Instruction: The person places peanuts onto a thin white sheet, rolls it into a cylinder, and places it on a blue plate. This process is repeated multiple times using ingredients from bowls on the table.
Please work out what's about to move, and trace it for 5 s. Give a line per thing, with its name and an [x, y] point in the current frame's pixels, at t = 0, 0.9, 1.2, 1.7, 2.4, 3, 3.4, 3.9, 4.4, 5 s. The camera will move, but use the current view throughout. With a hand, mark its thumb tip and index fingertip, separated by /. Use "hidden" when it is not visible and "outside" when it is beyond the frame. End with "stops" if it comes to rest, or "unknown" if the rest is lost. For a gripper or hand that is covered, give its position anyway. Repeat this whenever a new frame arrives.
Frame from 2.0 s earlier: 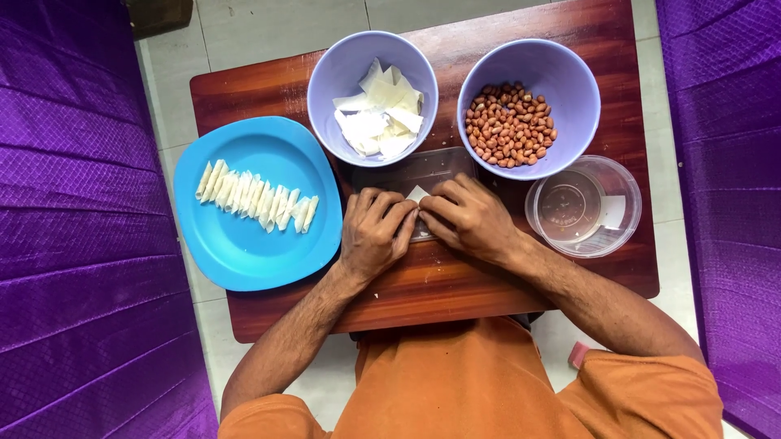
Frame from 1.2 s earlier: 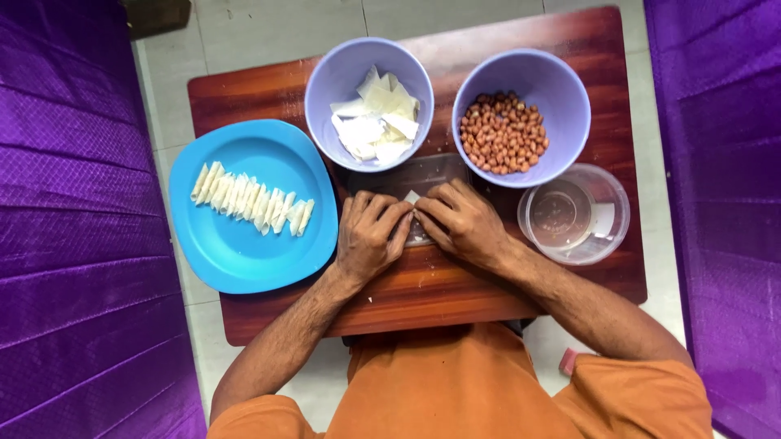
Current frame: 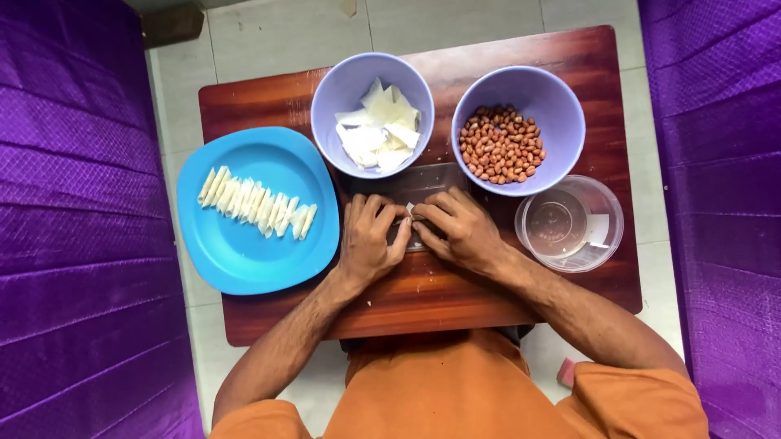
thin white pastry wrapper: [410, 211] [410, 211] [412, 216] [420, 225] [406, 233] [407, 230] [407, 225] [407, 225] [411, 235] [421, 237]
left hand: [409, 216]/[405, 216] [409, 220]/[409, 215] [409, 220]/[410, 219] [416, 224]/[419, 219] [414, 233]/[409, 221] [417, 241]/[414, 225] [415, 235]/[398, 201] [410, 234]/[394, 210] [412, 238]/[395, 213] [420, 242]/[406, 216]
right hand: [418, 220]/[416, 213] [420, 217]/[416, 212] [420, 221]/[418, 214] [425, 225]/[424, 220] [420, 240]/[413, 230] [423, 238]/[420, 233] [420, 235]/[418, 224] [415, 240]/[412, 222] [428, 248]/[423, 243] [528, 262]/[561, 204]

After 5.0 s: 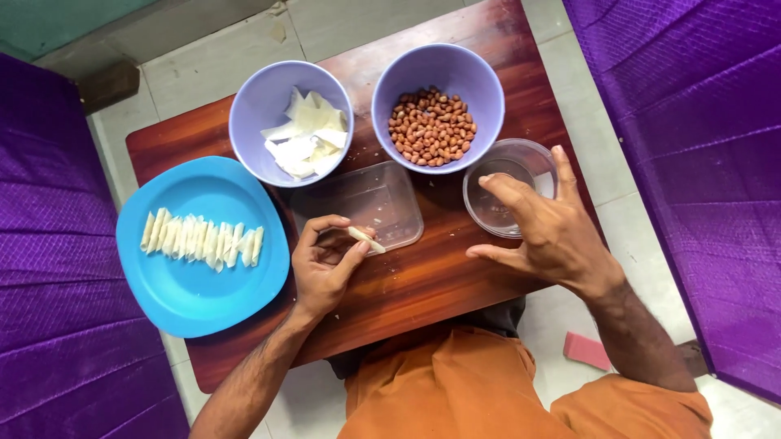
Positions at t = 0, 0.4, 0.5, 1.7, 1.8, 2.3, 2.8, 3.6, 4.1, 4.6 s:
left hand: [366, 245]/[346, 222] [365, 244]/[344, 223] [364, 243]/[343, 222] [366, 248]/[347, 218] [364, 246]/[346, 218] [362, 245]/[346, 219] [360, 246]/[341, 218] [372, 253]/[345, 227] [369, 256]/[347, 231] [367, 252]/[353, 239]
right hand: [474, 241]/[484, 177] [484, 244]/[493, 184] [490, 242]/[501, 186] [372, 249]/[364, 248] [370, 247]/[363, 245] [373, 261]/[365, 251] [375, 227]/[368, 225] [369, 261]/[355, 227] [377, 247]/[369, 246] [380, 251]/[377, 249]

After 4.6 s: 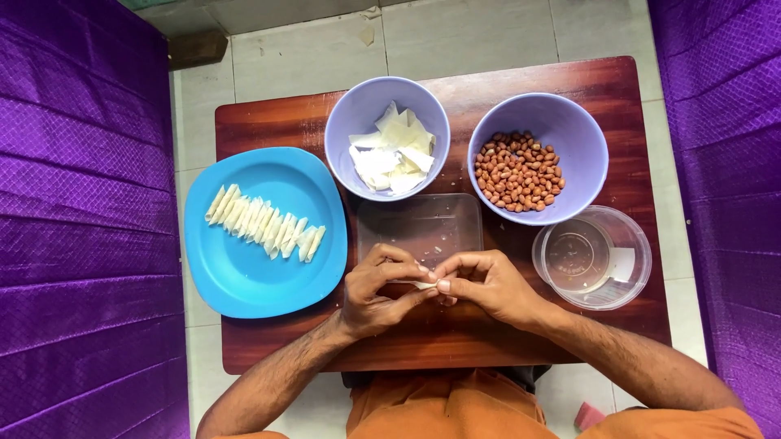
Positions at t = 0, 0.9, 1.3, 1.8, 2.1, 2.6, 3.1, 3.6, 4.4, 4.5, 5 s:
thin white pastry wrapper: [423, 285] [431, 281] [436, 284] [437, 286] [441, 283] [434, 286] [419, 290] [322, 293] [330, 286] [336, 283] [388, 274]
left hand: [433, 287]/[426, 272] [431, 285]/[421, 273] [435, 288]/[427, 277] [437, 291]/[430, 281] [434, 291]/[427, 282] [426, 294]/[423, 289] [405, 302]/[407, 305] [316, 305]/[310, 306] [331, 280]/[325, 267] [335, 278]/[327, 263] [388, 260]/[378, 246]
right hand: [440, 286]/[435, 281] [443, 288]/[435, 281] [440, 290]/[434, 288] [443, 291]/[436, 288] [444, 289]/[438, 282] [450, 289]/[445, 271] [430, 293]/[425, 280] [338, 291]/[328, 283] [334, 292]/[323, 293] [341, 290]/[332, 292] [401, 274]/[392, 271]

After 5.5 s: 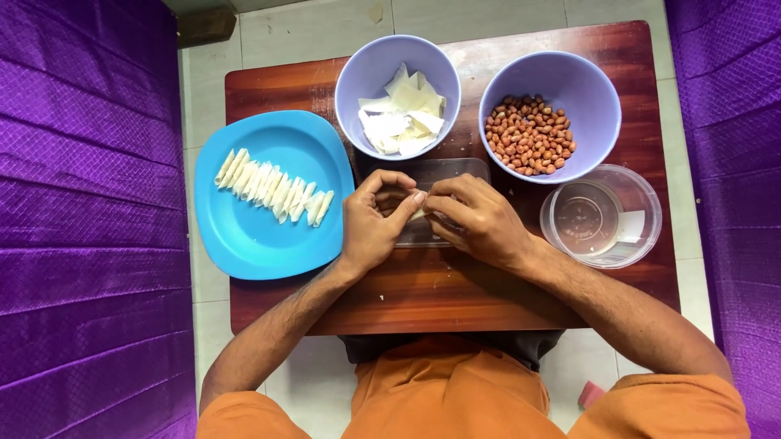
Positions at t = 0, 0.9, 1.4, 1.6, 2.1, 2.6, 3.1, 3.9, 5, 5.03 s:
left hand: [420, 196]/[412, 184] [416, 212]/[397, 163] [423, 219]/[408, 172] [425, 218]/[412, 178] [425, 219]/[415, 188] [427, 220]/[420, 194] [429, 222]/[424, 209] stops

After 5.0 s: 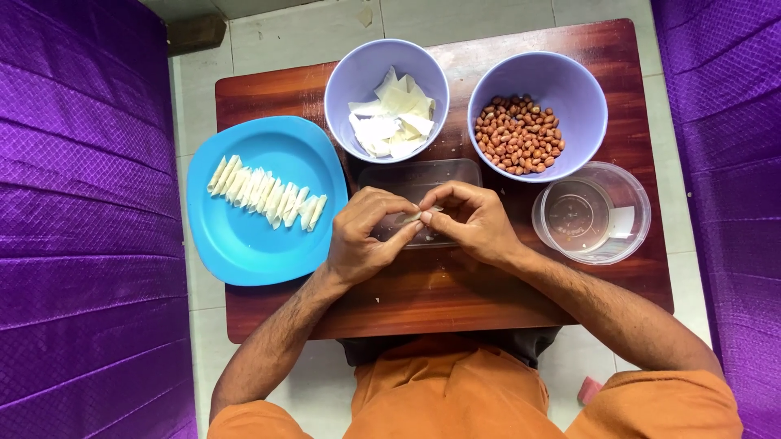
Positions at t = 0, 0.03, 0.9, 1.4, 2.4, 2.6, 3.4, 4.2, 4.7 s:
thin white pastry wrapper: [417, 216] [417, 216] [362, 234] [324, 217] [295, 225] [285, 223] [296, 225] [278, 225] [398, 227]
left hand: [419, 219]/[414, 212] [419, 219]/[414, 213] [297, 221]/[293, 224] [300, 217]/[290, 217] [243, 228]/[237, 230] [244, 232]/[237, 233] [250, 234]/[242, 235] [275, 229]/[269, 230] [392, 237]/[387, 228]
right hand: [427, 218]/[425, 208] [426, 218]/[424, 208] [378, 234]/[367, 226] [337, 221]/[324, 215] [307, 220]/[297, 219] [295, 217]/[289, 218] [307, 217]/[300, 207] [300, 235]/[278, 215] [400, 227]/[395, 220]

